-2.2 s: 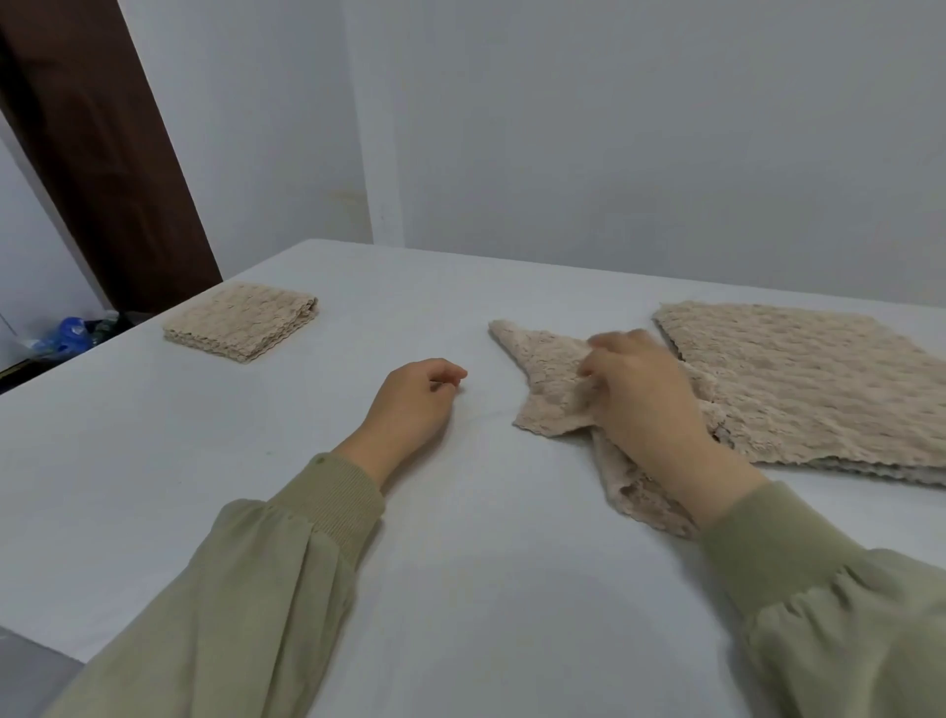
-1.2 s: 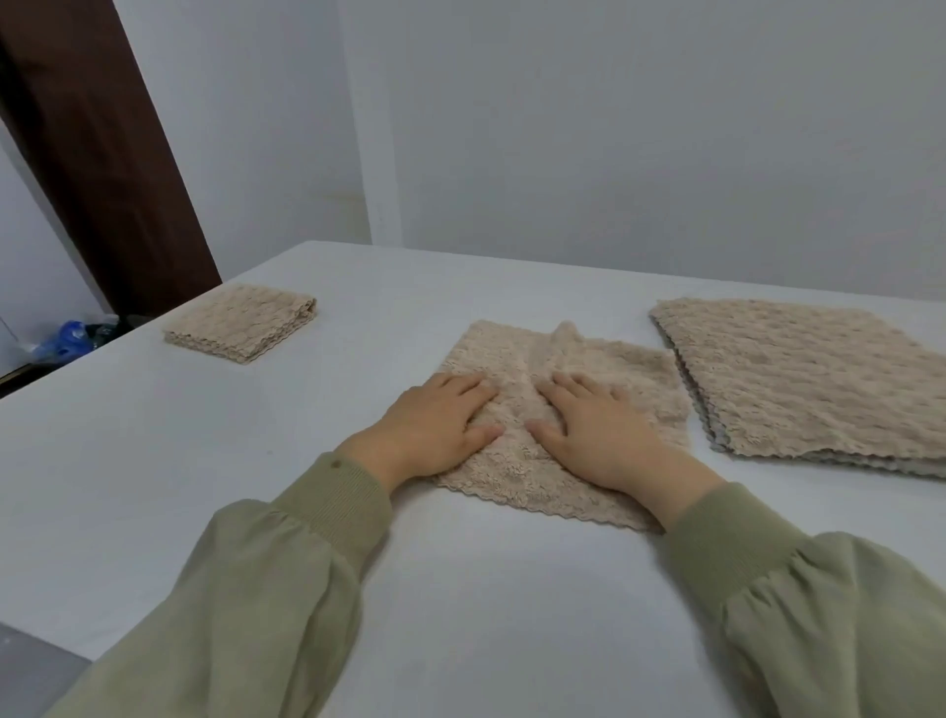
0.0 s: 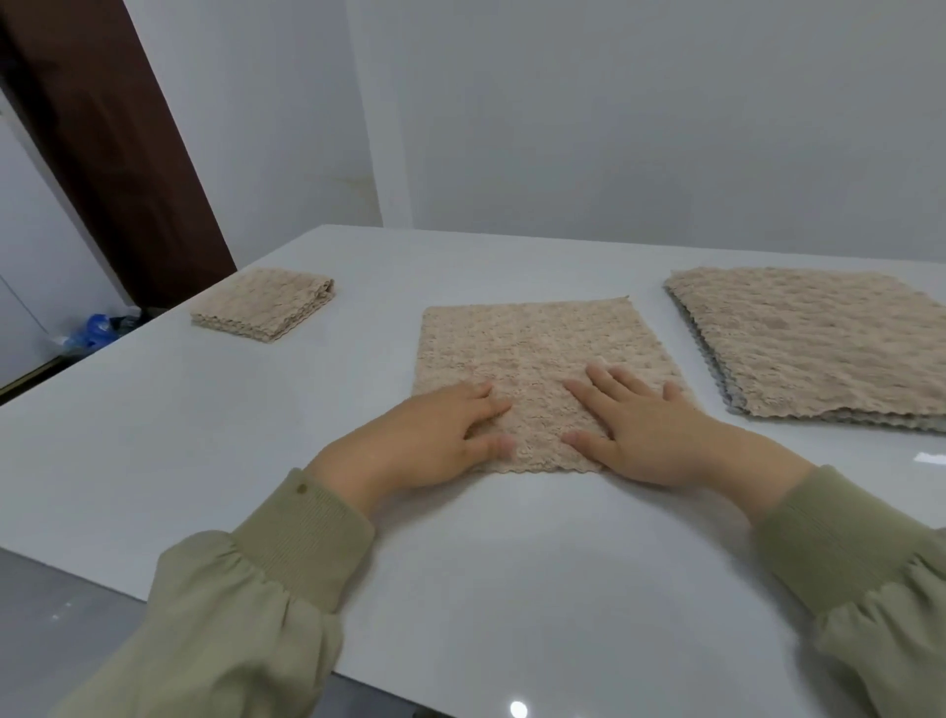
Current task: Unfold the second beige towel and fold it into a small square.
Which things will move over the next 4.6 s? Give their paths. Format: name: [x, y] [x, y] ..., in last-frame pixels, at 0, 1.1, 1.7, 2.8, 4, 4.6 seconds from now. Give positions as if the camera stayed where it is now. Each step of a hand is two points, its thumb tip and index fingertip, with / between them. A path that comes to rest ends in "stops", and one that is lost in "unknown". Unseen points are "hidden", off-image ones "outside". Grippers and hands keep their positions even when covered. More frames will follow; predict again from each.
beige textured towel: [538, 376] [531, 392] [538, 392] [523, 336] [534, 339] [534, 343]
left hand: [515, 436]/[513, 396] [430, 299]/[421, 308] [438, 307]/[437, 304] [386, 323]/[400, 309] [432, 365]/[433, 363] [436, 377]/[436, 376]
right hand: [562, 428]/[562, 374] [603, 314]/[613, 294] [625, 307]/[614, 292] [652, 311]/[633, 298] [668, 346]/[644, 343] [669, 356]/[645, 355]

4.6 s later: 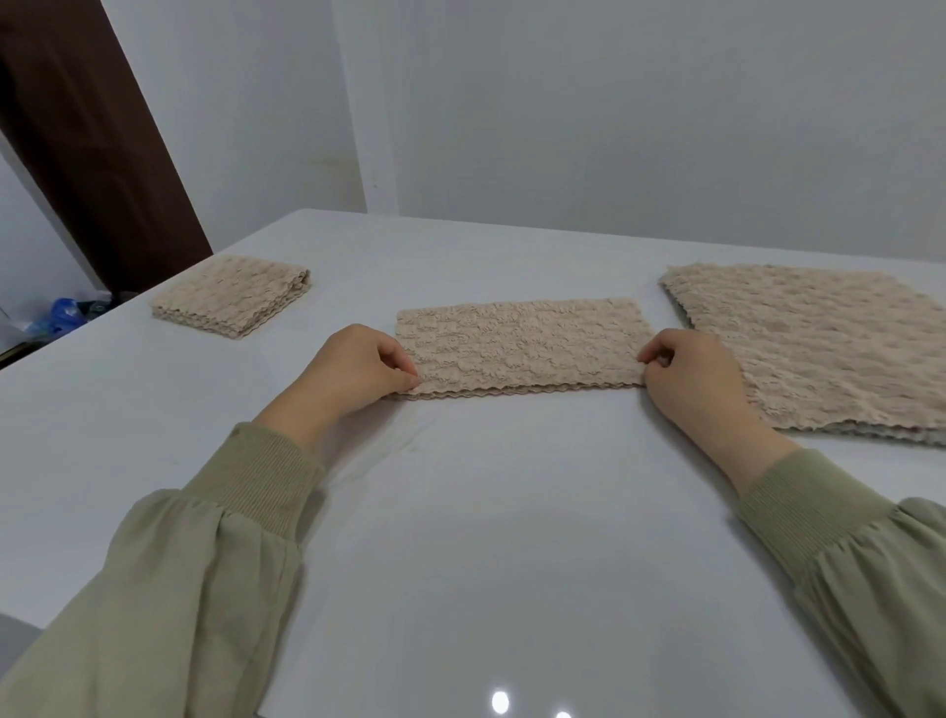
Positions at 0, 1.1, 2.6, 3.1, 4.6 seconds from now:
beige textured towel: [523, 345] [521, 346] [517, 348] [524, 344] [520, 385]
left hand: [418, 380]/[418, 380] [495, 342]/[485, 308] [446, 335]/[442, 312] [430, 379]/[451, 368] [489, 362]/[481, 329]
right hand: [666, 360]/[640, 358] [522, 328]/[524, 308] [596, 311]/[602, 286] [561, 378]/[562, 382] [543, 371]/[538, 338]

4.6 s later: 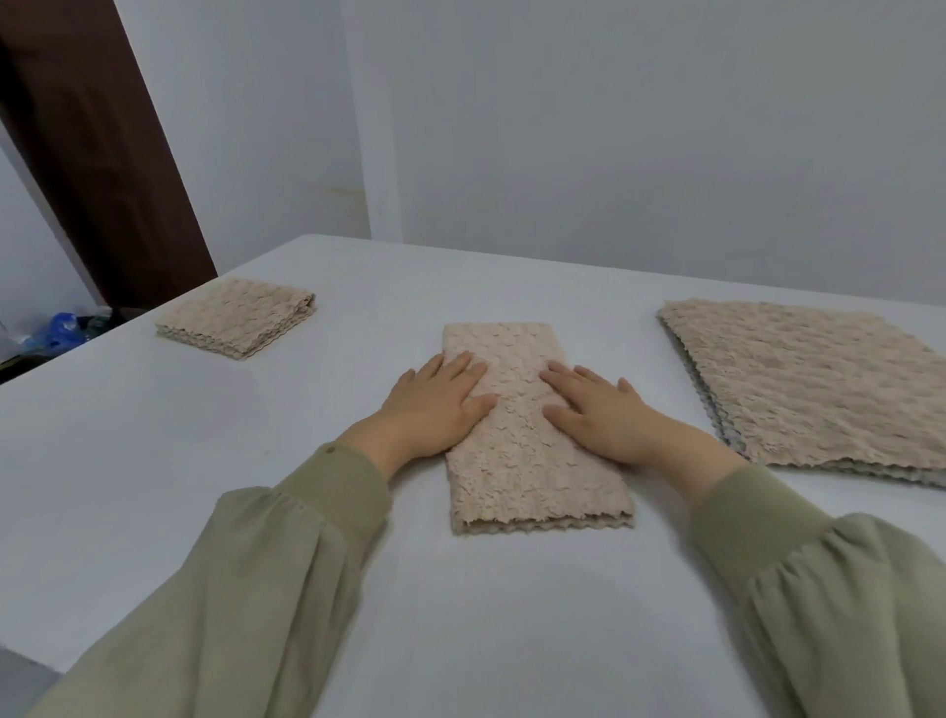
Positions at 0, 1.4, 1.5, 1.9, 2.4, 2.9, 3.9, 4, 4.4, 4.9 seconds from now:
beige textured towel: [520, 415] [520, 434] [522, 434] [519, 425] [525, 432] [515, 404] [519, 388] stops
left hand: [490, 391]/[482, 357] [465, 326]/[460, 313] [462, 336]/[461, 313] [457, 325]/[461, 321] [447, 366]/[466, 361] [482, 415]/[480, 370] [468, 378]/[455, 363] [466, 388]/[454, 361] [462, 408]/[457, 365] [504, 414]/[504, 408]
right hand: [544, 402]/[539, 368] [544, 333]/[540, 313] [546, 336]/[538, 315] [559, 329]/[548, 318] [578, 370]/[553, 359] [558, 403]/[546, 366] [582, 403]/[567, 399] [584, 402]/[568, 399] [599, 417]/[576, 415] [597, 416]/[573, 417]

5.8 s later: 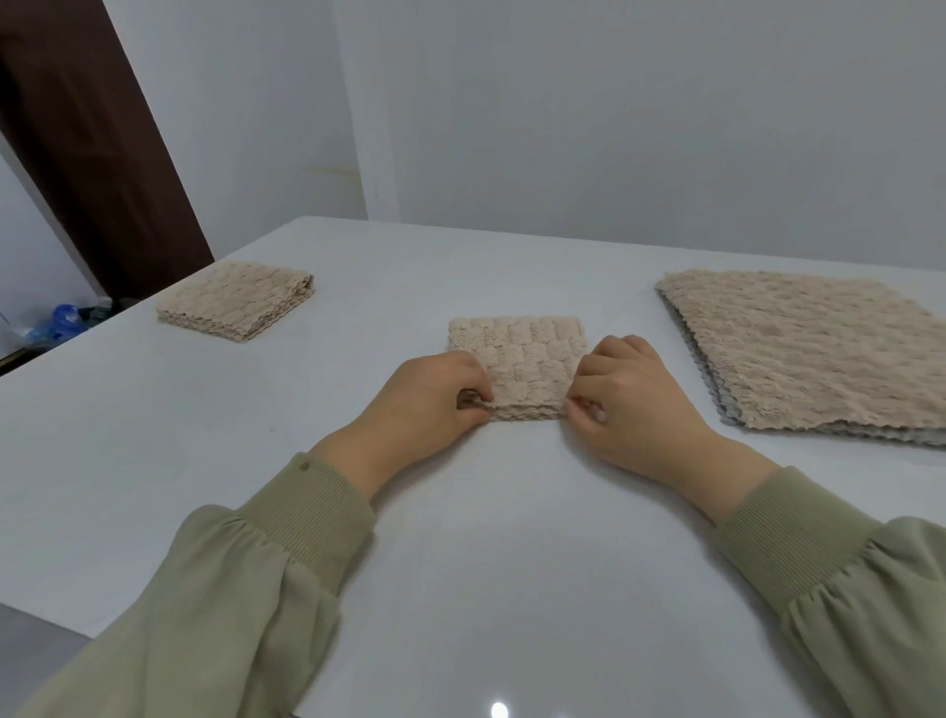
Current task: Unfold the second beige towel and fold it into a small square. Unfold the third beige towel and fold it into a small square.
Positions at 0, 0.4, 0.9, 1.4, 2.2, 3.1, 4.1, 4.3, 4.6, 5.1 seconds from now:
beige textured towel: [519, 363] [506, 365] [508, 367] [506, 369] [521, 367] [503, 318] [502, 254] stops
left hand: [489, 408]/[490, 393] [467, 363]/[475, 375] [470, 321]/[454, 309] [441, 305]/[452, 278] [503, 399]/[489, 345] [433, 335]/[447, 328] [465, 287]/[464, 269] [489, 308]/[487, 288] [518, 347]/[513, 335] [575, 392]/[563, 353]
right hand: [573, 389]/[591, 416] [498, 351]/[496, 322] [497, 350]/[497, 315] [532, 322]/[526, 295] [560, 362]/[569, 334] [559, 351]/[547, 342] [545, 288]/[540, 283] [543, 307]/[540, 296] [568, 340]/[566, 330] [707, 359]/[721, 332]

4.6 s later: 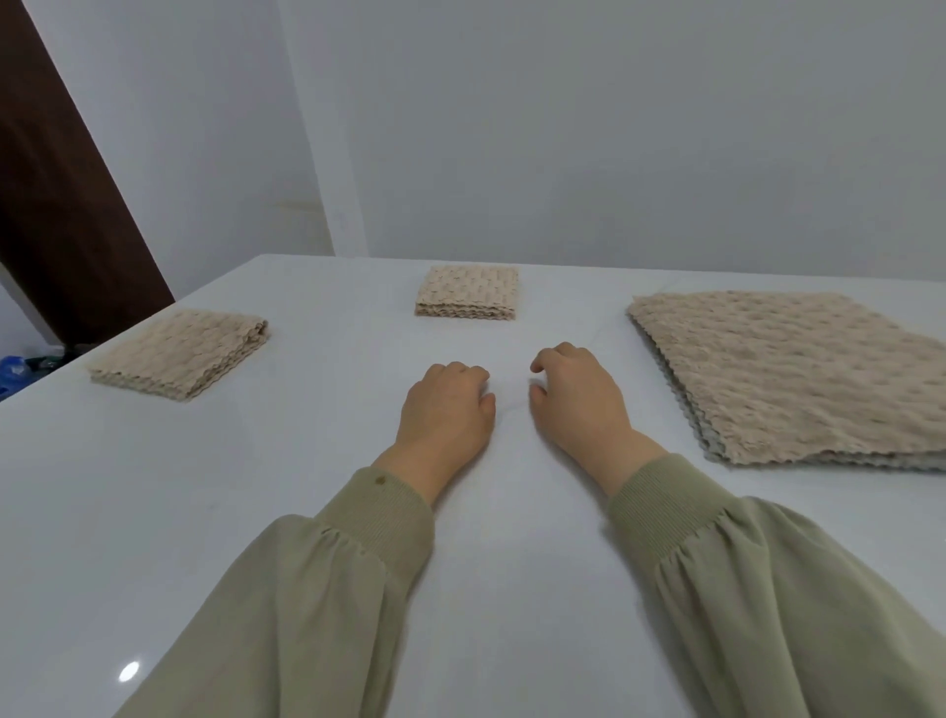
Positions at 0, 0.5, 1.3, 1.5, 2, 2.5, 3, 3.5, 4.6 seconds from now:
beige textured towel: [791, 369] [791, 369] [808, 360] [762, 371] [628, 395] [549, 402] [525, 404] [495, 405] [497, 433]
left hand: [487, 387]/[481, 373] [549, 434]/[534, 390] [500, 426]/[508, 404] [463, 398]/[478, 387] [379, 397]/[397, 389] [432, 406]/[426, 428] [437, 422]/[433, 414] [352, 388]/[362, 363] [448, 429]/[402, 443]
right hand: [539, 376]/[537, 364] [684, 388]/[695, 358] [709, 349]/[703, 358] [637, 316]/[629, 332] [546, 417]/[531, 402] [488, 429]/[509, 394] [541, 443]/[510, 405] [551, 404]/[539, 372] [562, 402]/[586, 371]

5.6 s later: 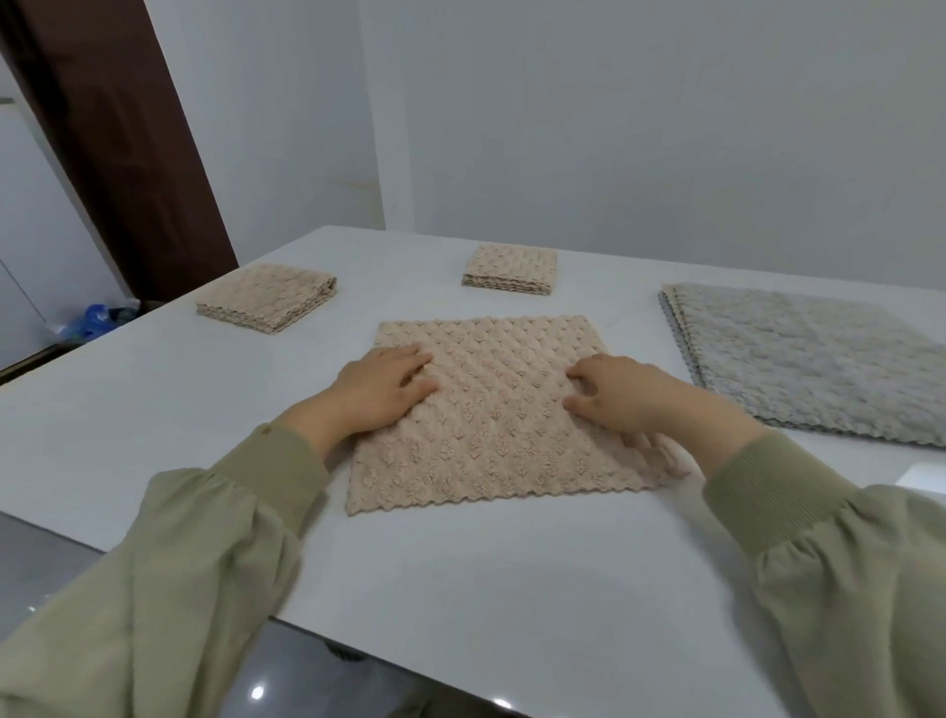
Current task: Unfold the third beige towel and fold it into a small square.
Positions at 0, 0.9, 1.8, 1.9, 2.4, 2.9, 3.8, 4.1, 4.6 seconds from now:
beige textured towel: [503, 403] [498, 422] [506, 401] [507, 346] [511, 354] [511, 354] [515, 342] stops
left hand: [438, 377]/[431, 348] [398, 318]/[392, 320] [389, 308]/[400, 309] [380, 287]/[391, 275] [396, 333]/[410, 330] [450, 359]/[448, 342] [451, 361]/[448, 359] [444, 358]/[443, 359] [448, 373]/[455, 376]
right hand: [561, 394]/[566, 371] [582, 325]/[578, 303] [595, 298]/[581, 304] [604, 267]/[584, 252] [628, 317]/[619, 308] [598, 353]/[597, 338] [592, 363]/[585, 357] [620, 356]/[606, 351] [616, 369]/[594, 370]

